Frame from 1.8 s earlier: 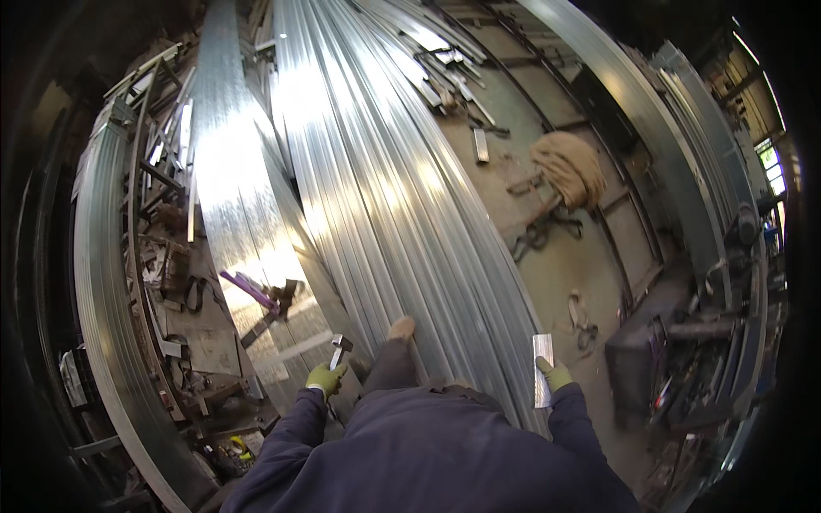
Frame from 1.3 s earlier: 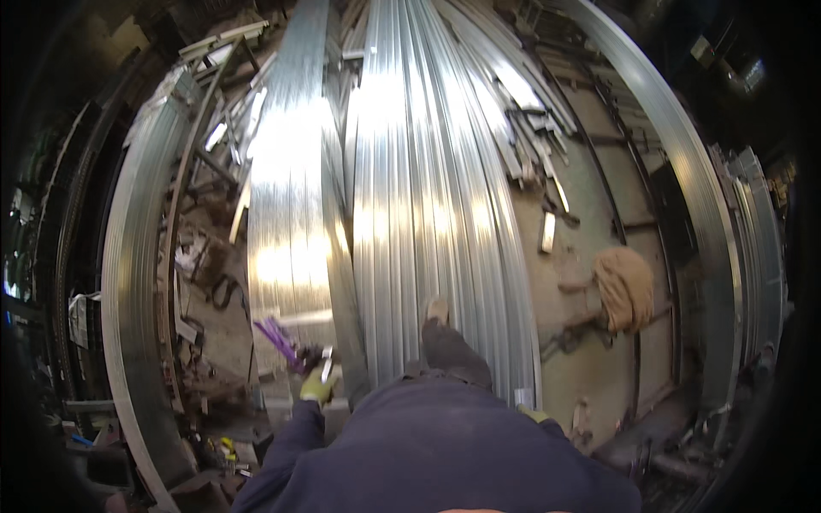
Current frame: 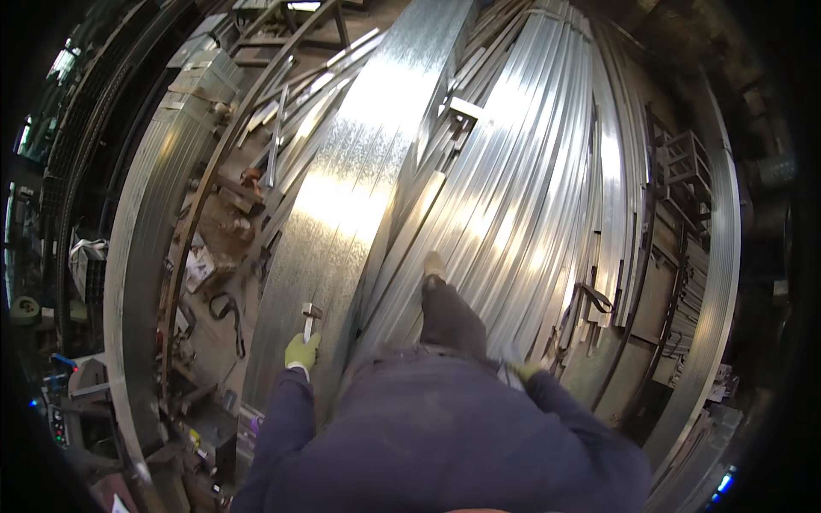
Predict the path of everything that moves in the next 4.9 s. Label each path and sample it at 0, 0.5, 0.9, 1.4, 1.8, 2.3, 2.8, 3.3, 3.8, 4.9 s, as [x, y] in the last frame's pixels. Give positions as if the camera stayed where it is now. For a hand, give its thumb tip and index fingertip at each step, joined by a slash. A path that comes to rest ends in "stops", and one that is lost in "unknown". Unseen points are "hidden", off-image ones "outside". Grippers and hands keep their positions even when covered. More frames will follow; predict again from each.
small metal hammer: [308, 328] [310, 320] [300, 270] [195, 134] [172, 104] [186, 99] stops
short rectangular steel tube offcut: [512, 376] [517, 180] [492, 77] [522, 87] outside [253, 30] [227, 57] [226, 56] [227, 52] [230, 45]
left hand: [316, 334]/[312, 344] [319, 322]/[322, 336] [307, 274]/[306, 290] [203, 130]/[198, 146] [178, 104]/[171, 113] [189, 99]/[180, 103] stops
right hand: [501, 366]/[520, 362] [504, 169]/[516, 171] [472, 66]/[491, 77] [503, 76]/[519, 82] outside [248, 25]/[254, 22] [221, 55]/[225, 52] [220, 53]/[225, 53] [222, 48]/[227, 47] [222, 43]/[228, 45]

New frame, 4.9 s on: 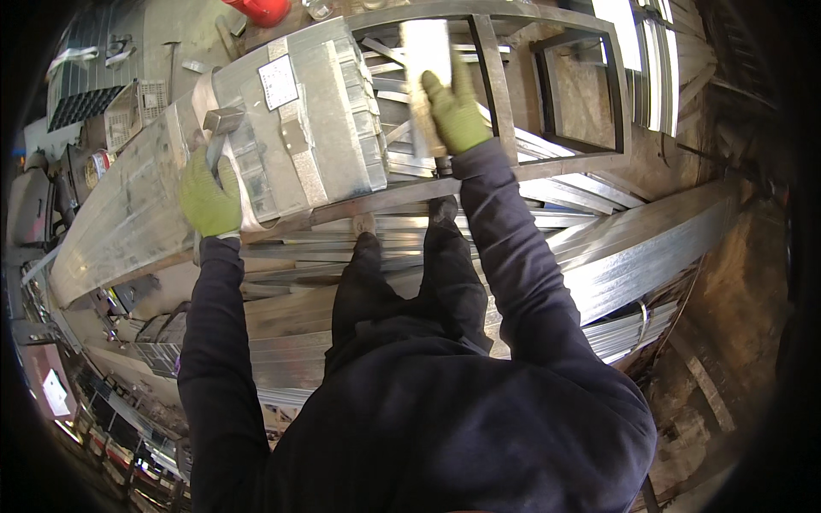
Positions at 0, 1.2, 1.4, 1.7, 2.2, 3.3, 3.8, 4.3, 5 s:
small metal hammer: [214, 149] [216, 147] [215, 147] [215, 147] [217, 147] [208, 149] [201, 152] stops
short rectangular steel tube offcut: [428, 87] [391, 98] [388, 98] [403, 81] [430, 45] [378, 65] [361, 57] stops
left hand: [224, 160]/[203, 144] [224, 157]/[204, 144] [222, 157]/[203, 144] [223, 158]/[202, 144] [224, 157]/[203, 144] [217, 163]/[197, 148] [213, 164]/[193, 146] stops
right hand: [417, 72]/[433, 56] [377, 93]/[405, 55] [376, 96]/[403, 58] [389, 68]/[419, 37] [388, 46]/[407, 23] [373, 55]/[402, 28] [358, 49]/[383, 25] [353, 53]/[373, 27] [358, 60]/[377, 33]

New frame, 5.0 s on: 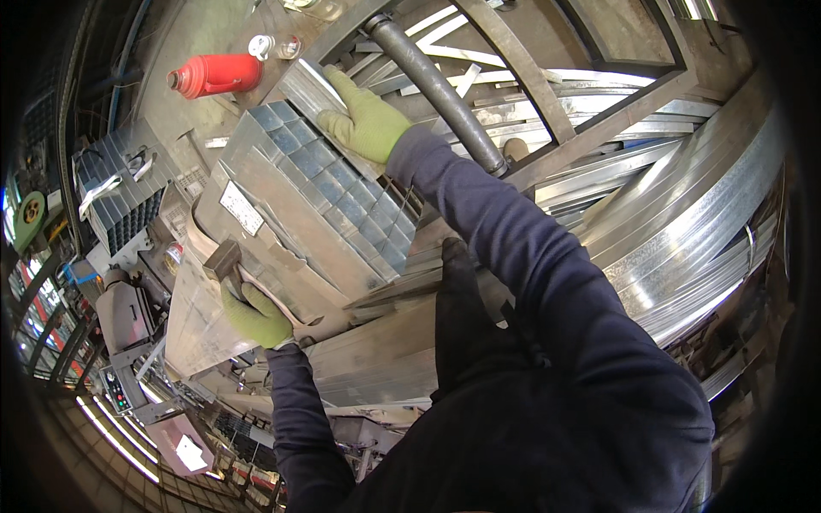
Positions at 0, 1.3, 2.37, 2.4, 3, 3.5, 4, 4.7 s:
small metal hammer: [231, 277] [224, 289] [231, 273] [232, 274] [231, 250] [228, 262] [212, 253] hidden
short rectangular steel tube offcut: [328, 115] [375, 117] [438, 190] [446, 198] [564, 209] [527, 157] [511, 164] [414, 175]
left hand: [245, 285]/[226, 278] [240, 295]/[219, 290] [247, 284]/[226, 275] [247, 283]/[226, 272] [249, 265]/[226, 258] [244, 273]/[221, 269] [231, 271]/[201, 270] [198, 260]/[173, 261]
right hand: [323, 117]/[330, 69] [372, 104]/[377, 78] [428, 191]/[437, 143] [438, 201]/[448, 152] [556, 211]/[582, 177] [535, 173]/[536, 134] [519, 183]/[515, 144] [415, 193]/[394, 152]

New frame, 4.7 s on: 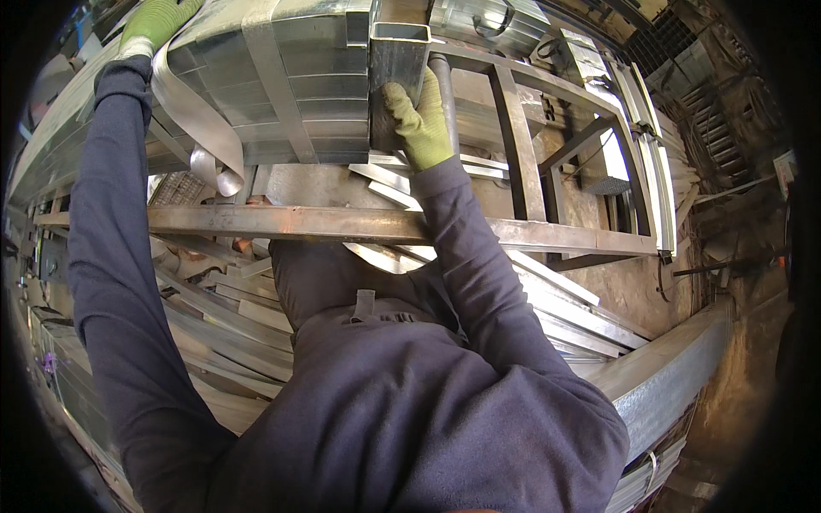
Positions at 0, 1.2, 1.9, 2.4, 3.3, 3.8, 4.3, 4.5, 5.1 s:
short rectangular steel tube offcut: [396, 87] [424, 77] [441, 53] [388, 55] [372, 110] [378, 126] [397, 117] [413, 106] [373, 88]
right hand: [388, 89]/[401, 61] [426, 90]/[432, 59] [437, 50]/[464, 24] [394, 28]/outside [376, 49]/[399, 17] [376, 88]/[407, 51] [398, 81]/[426, 60] [412, 85]/[431, 76] [379, 68]/[400, 55]

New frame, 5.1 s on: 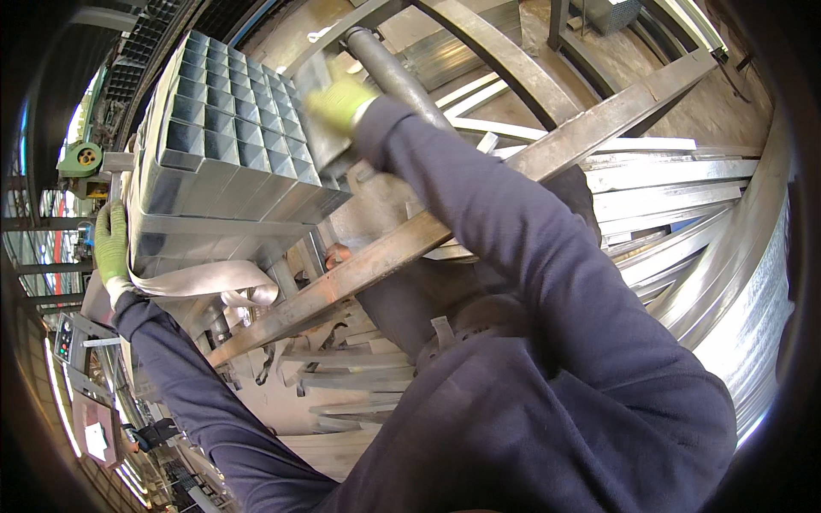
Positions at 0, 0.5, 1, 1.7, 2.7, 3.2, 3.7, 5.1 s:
short rectangular steel tube offcut: [325, 113] [309, 103] [284, 90] [267, 81] [250, 46] [278, 29] [329, 84] [352, 91]
right hand: [309, 95]/[319, 63] [285, 85]/[299, 55] [262, 68]/[273, 42] [265, 73]/[248, 64] [248, 39]/[231, 38] [258, 14]/[251, 5] [308, 70]/[313, 53] [320, 82]/[326, 66]

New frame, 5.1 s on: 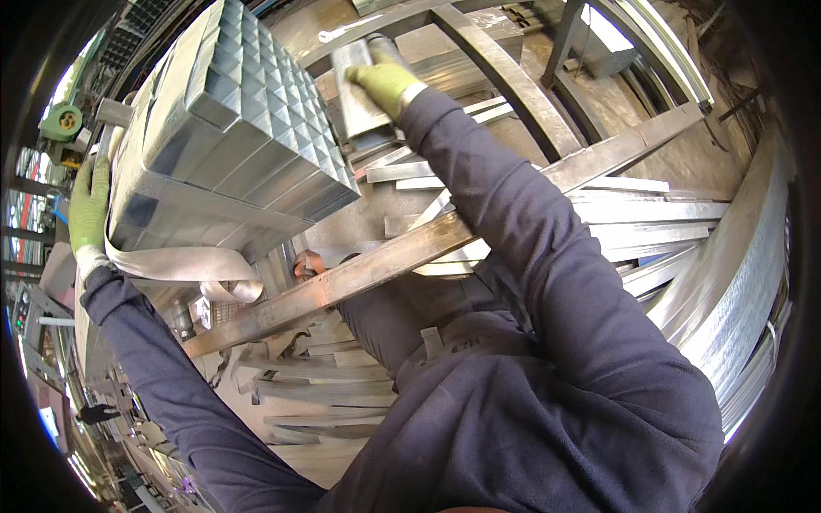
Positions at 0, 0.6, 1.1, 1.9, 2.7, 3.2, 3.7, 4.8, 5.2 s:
short rectangular steel tube offcut: [363, 95] [351, 109] [346, 118] [300, 55] [376, 132] hidden hidden hidden hidden
long narrow steel tube: [427, 214] [427, 214] [427, 214] [427, 214] [427, 214] [427, 214] [387, 266] [398, 297] [354, 326]
right hand: [336, 79]/[342, 65] [335, 83]/[347, 65] [337, 96]/[347, 75] outside [351, 114]/[360, 72] unknown

